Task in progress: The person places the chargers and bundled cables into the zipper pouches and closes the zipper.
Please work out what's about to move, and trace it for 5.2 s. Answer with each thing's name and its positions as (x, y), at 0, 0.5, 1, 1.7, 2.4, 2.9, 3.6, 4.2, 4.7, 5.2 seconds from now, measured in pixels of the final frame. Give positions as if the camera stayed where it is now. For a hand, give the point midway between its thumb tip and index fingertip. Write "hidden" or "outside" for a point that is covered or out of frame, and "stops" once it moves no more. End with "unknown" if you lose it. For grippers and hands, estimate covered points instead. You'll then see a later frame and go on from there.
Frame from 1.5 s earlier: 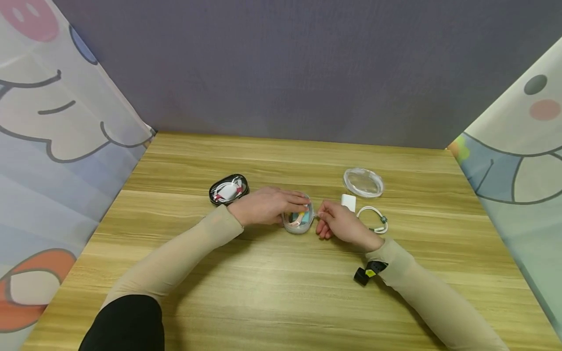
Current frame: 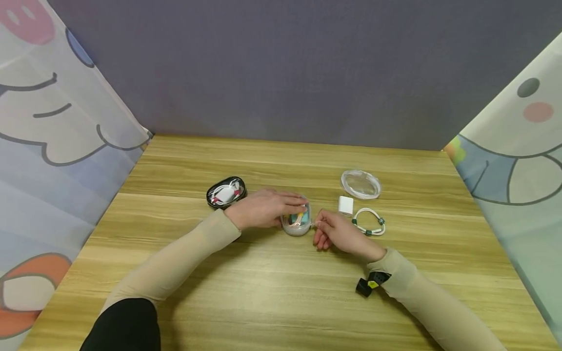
right hand: (315, 229) (317, 220) (318, 220) (320, 231) (319, 215) (321, 219) (323, 223) (322, 227) (323, 222) (319, 229)

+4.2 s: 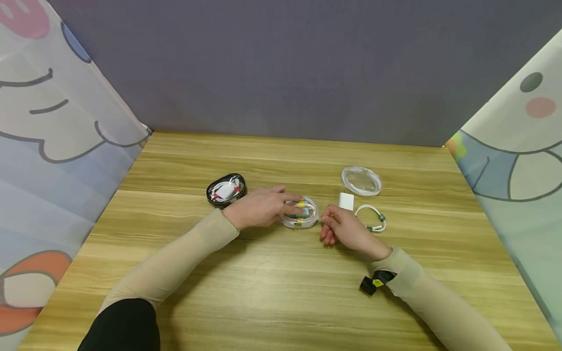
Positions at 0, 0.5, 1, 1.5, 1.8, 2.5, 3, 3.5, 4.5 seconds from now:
clear zipper pouch with teal charger and colorful cable ties: (299, 213) (301, 213) (300, 213) (300, 212) (300, 213) (297, 208) (293, 201) (290, 194) (287, 188)
left hand: (292, 220) (296, 223) (295, 222) (295, 222) (296, 222) (295, 221) (290, 211) (290, 201) (306, 193)
right hand: (323, 224) (324, 219) (320, 226) (317, 227) (317, 226) (324, 222) (343, 202) (372, 179) (370, 189)

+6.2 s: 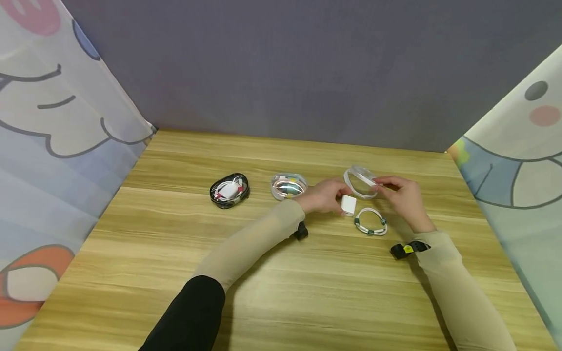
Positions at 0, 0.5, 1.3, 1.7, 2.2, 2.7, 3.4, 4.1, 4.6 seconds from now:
white square charger: (348, 205) (348, 202) (355, 184) stops
coiled white cable with green ties: (371, 221) (371, 221) (371, 221) (371, 221) (371, 221) (371, 221) (372, 222) (372, 225) (368, 210)
left hand: (351, 208) (350, 206) (359, 187) (360, 189) (358, 187) (362, 199) (364, 231) (364, 223) (359, 205)

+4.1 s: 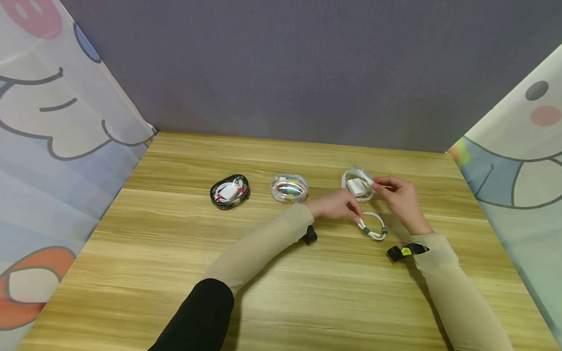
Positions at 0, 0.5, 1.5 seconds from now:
coiled white cable with green ties: (372, 225) (368, 210) (357, 189)
left hand: (364, 223) (359, 206) (351, 182)

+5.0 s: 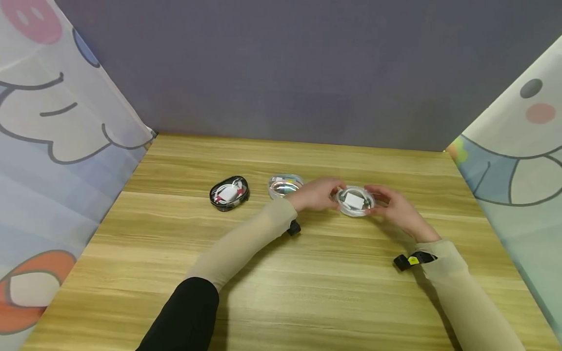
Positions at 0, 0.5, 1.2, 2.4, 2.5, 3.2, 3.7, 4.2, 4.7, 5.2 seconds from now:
clear zipper pouch with white trim: (355, 201) (348, 207) stops
white square charger: (354, 201) (348, 207) stops
coiled white cable with green ties: (355, 202) (348, 208) stops
left hand: (346, 201) (336, 212) (344, 217) (340, 225) (340, 224) (342, 225) (342, 224) (342, 223) (342, 222) (343, 218)
right hand: (369, 201) (363, 207) (365, 200) (362, 207) (362, 207) (363, 209) (368, 216) (370, 225) (367, 227) (369, 211)

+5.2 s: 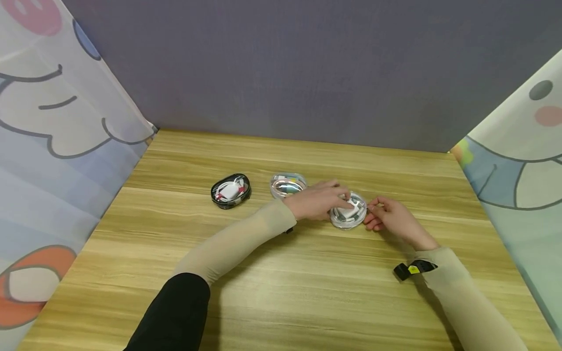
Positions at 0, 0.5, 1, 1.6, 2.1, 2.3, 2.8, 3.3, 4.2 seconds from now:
right hand: (373, 212) (371, 213) (372, 222) (368, 231) (362, 234) (367, 230) (378, 219) stops

